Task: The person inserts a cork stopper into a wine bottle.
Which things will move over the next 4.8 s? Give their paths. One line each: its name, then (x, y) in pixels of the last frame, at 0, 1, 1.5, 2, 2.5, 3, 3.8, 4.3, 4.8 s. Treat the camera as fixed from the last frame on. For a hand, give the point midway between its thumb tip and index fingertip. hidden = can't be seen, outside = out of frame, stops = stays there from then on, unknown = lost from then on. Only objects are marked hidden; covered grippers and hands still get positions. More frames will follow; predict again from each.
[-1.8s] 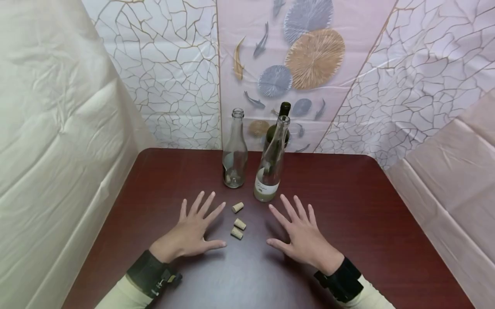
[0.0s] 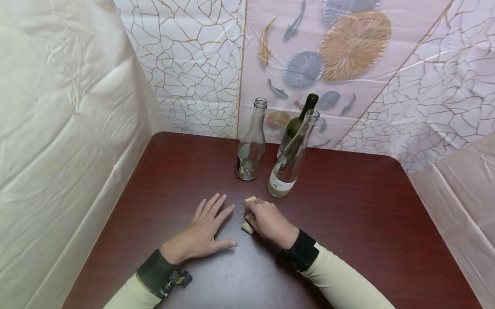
tan cork stopper: (248, 216) (248, 204) (247, 205) (248, 205) (248, 206) (250, 211) (250, 210) (260, 206) (261, 209)
left hand: (241, 222) (251, 210) (253, 211) (253, 211) (250, 211) (249, 211) (250, 209) (261, 196) (288, 151)
right hand: (251, 215) (254, 205) (252, 206) (254, 207) (259, 205) (255, 209) (257, 210) (267, 206) (268, 208)

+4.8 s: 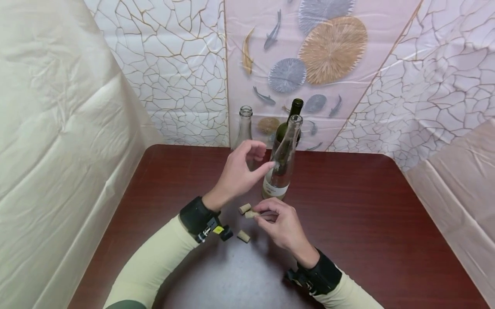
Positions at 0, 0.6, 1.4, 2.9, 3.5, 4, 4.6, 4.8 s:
tan cork stopper: (251, 215) (254, 218) (263, 215) (310, 144) (307, 125) (296, 125) (293, 128) (292, 128)
tall clear glass bottle with white label: (282, 163) (281, 163) (281, 166) (281, 176) stops
left hand: (273, 156) (295, 141) (296, 146) (294, 156) stops
right hand: (258, 214) (260, 216) (270, 210) (315, 135) (311, 116) (300, 117) (295, 124) (294, 124)

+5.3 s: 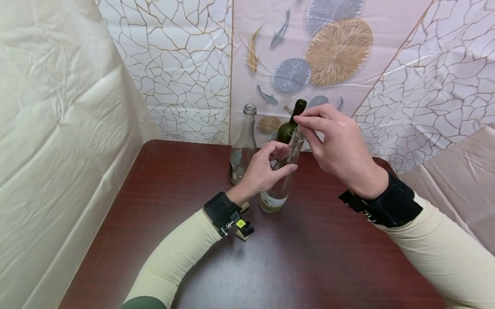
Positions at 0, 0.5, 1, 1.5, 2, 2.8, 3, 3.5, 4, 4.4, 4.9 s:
tan cork stopper: (299, 129) (304, 125) (303, 126) (302, 127) (301, 127) (312, 127) (317, 128) (332, 130) (348, 133) (355, 134) (362, 136)
tall clear glass bottle with white label: (281, 175) (282, 175) (281, 175) (281, 176) (281, 175) (287, 176) (290, 176) (302, 178) (314, 180) (319, 182) (323, 182)
left hand: (296, 158) (296, 159) (296, 158) (296, 158) (296, 158) (303, 160) (306, 161) (319, 163) (332, 166) (338, 168) (343, 169)
right hand: (302, 124) (307, 110) (306, 122) (306, 123) (307, 121) (319, 186) (316, 203) (318, 216) (320, 219) stops

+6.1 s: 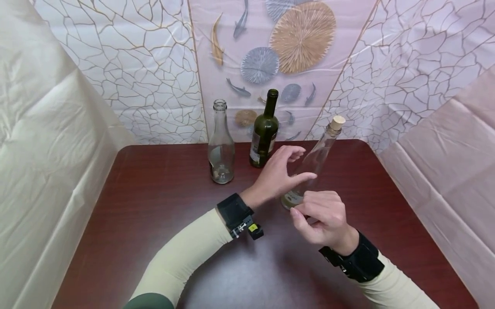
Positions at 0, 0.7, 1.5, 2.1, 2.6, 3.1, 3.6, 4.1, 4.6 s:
tan cork stopper: (226, 231) (226, 231) (226, 231) (222, 227) (221, 227) (224, 214) (227, 204) stops
left hand: (312, 164) (227, 201) (205, 213) (203, 214) (204, 215) (215, 213) (235, 211) (233, 209) (229, 205)
right hand: (299, 214) (288, 218) (250, 217) (225, 226) (225, 227) (228, 213) (234, 203) (236, 203) (238, 206)

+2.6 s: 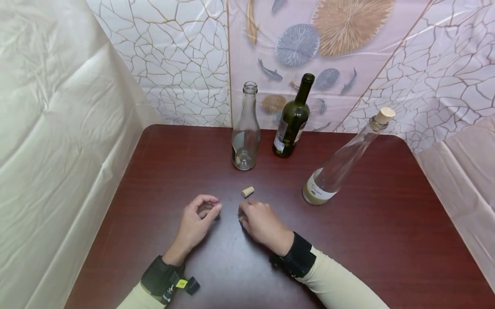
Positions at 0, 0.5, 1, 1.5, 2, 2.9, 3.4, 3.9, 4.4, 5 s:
tan cork stopper: (242, 217) (247, 205) (251, 195) (251, 196) (251, 198) (254, 201) (269, 195) (285, 201) stops
left hand: (226, 203) (237, 203) (257, 202) (255, 200) (252, 196) (255, 199) (260, 184) (291, 143) (303, 105) (312, 91)
right hand: (245, 217) (250, 204) (258, 194) (260, 195) (262, 198) (259, 204) (275, 198) (291, 203) (293, 205) (291, 201)

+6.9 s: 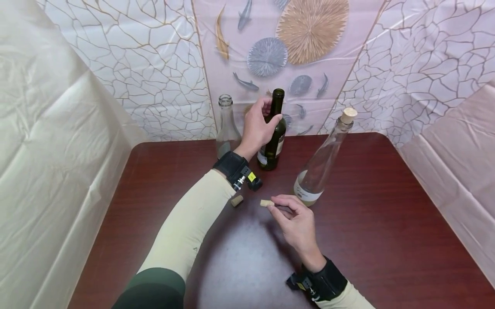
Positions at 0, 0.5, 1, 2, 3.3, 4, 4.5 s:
tan cork stopper: (266, 203) (265, 205) (266, 206) (263, 212) (276, 171) (279, 144) (279, 129)
dark green wine bottle: (274, 134) (272, 140) (272, 145) (268, 158) stops
left hand: (282, 109) (281, 116) (280, 121) (277, 133) stops
right hand: (275, 204) (273, 204) (273, 205) (271, 209) (281, 166) (284, 138) (282, 123)

